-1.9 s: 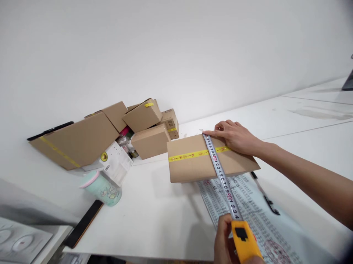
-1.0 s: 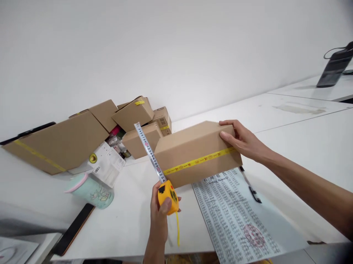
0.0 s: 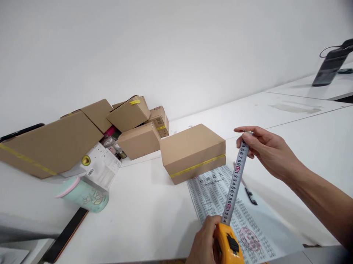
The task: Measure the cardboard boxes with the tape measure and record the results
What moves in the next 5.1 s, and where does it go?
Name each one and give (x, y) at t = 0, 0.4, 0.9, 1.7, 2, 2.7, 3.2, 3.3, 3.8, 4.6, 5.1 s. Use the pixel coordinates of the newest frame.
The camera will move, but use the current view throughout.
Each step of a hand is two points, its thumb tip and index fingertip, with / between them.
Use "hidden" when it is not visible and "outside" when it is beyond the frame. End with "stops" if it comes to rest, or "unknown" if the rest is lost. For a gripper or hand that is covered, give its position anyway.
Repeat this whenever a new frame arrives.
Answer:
yellow tape measure: (228, 246) (221, 217) (197, 186) (191, 181) stops
black and white pen: (248, 191) (248, 191) (259, 170) (249, 163) (250, 160) (247, 158) stops
left hand: outside/(220, 218) (232, 238)/(203, 187) (199, 191)/(195, 173) (248, 217)/(230, 184) (246, 208)/(231, 180) stops
right hand: (242, 133)/(234, 132) (229, 178)/(227, 176) (255, 158)/(250, 157) (234, 159)/(228, 165) (226, 163)/(229, 168) (226, 165)/(234, 170) stops

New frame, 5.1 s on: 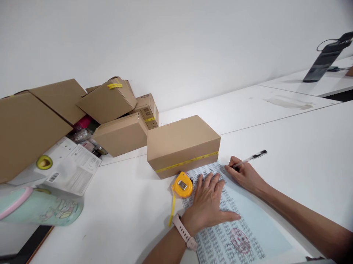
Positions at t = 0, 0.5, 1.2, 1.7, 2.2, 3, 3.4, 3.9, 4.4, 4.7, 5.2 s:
yellow tape measure: (183, 185) (183, 185) (183, 185) (183, 185) (183, 185) (183, 185) (183, 185) (183, 185) (184, 185) (193, 194) (163, 173)
black and white pen: (248, 160) (248, 159) (248, 159) (247, 159) (247, 159) (248, 158) (249, 158) (249, 180) (234, 184) stops
right hand: (224, 166)/(232, 171) (224, 166)/(232, 171) (224, 166)/(232, 171) (226, 167)/(233, 171) (226, 167)/(233, 170) (226, 166)/(233, 170) (226, 167)/(233, 170) (239, 166)/(231, 164) (251, 160)/(241, 152) (229, 175)/(217, 183) (208, 141)/(213, 153)

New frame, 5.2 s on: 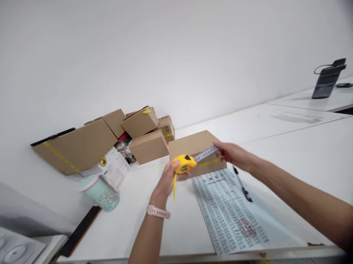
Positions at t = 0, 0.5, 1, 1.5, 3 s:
yellow tape measure: (184, 164) (155, 151) (158, 152) (161, 152) (213, 164)
left hand: (180, 160)/(186, 159) (152, 146)/(156, 149) (156, 147)/(159, 149) (159, 145)/(163, 148) (209, 157)/(214, 160)
right hand: (211, 142)/(217, 151) (212, 132)/(217, 137) (209, 135)/(215, 139) (209, 134)/(214, 140) (188, 132)/(194, 134)

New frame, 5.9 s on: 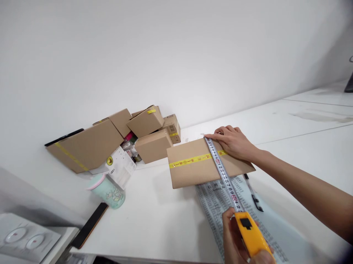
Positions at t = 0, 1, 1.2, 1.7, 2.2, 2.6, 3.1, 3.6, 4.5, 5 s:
yellow tape measure: (252, 235) (180, 213) (167, 209) (180, 193) (221, 246) (232, 245) (206, 201) (201, 199) stops
black and white pen: (253, 193) (253, 193) (253, 193) (253, 193) (253, 193) (253, 193) (260, 193) (260, 185) (261, 170) (260, 171)
right hand: (218, 137)/(205, 137) (220, 135)/(221, 124) (221, 137)/(224, 130) (224, 148)/(224, 140) (246, 130)/(234, 131) (243, 178)/(238, 181) (248, 178)/(247, 175) unknown

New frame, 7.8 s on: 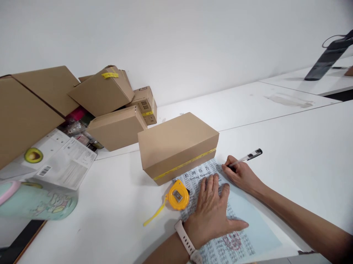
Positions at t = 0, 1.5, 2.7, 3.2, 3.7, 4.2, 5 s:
yellow tape measure: (178, 196) (178, 196) (178, 196) (191, 199) (159, 171) (116, 157) (124, 152)
black and white pen: (243, 159) (243, 157) (221, 188) stops
left hand: (255, 229)/(228, 185) (256, 230)/(228, 185) (226, 211)/(216, 190) (200, 213)/(185, 184) (155, 179)/(157, 160) (112, 150)/(121, 151) (120, 144)/(126, 145)
right hand: (222, 166)/(229, 170) (223, 166)/(230, 169) (243, 165)/(229, 154) (228, 171)/(218, 172) (210, 131)/(219, 140) (197, 117)/(203, 121) (197, 121)/(203, 126)

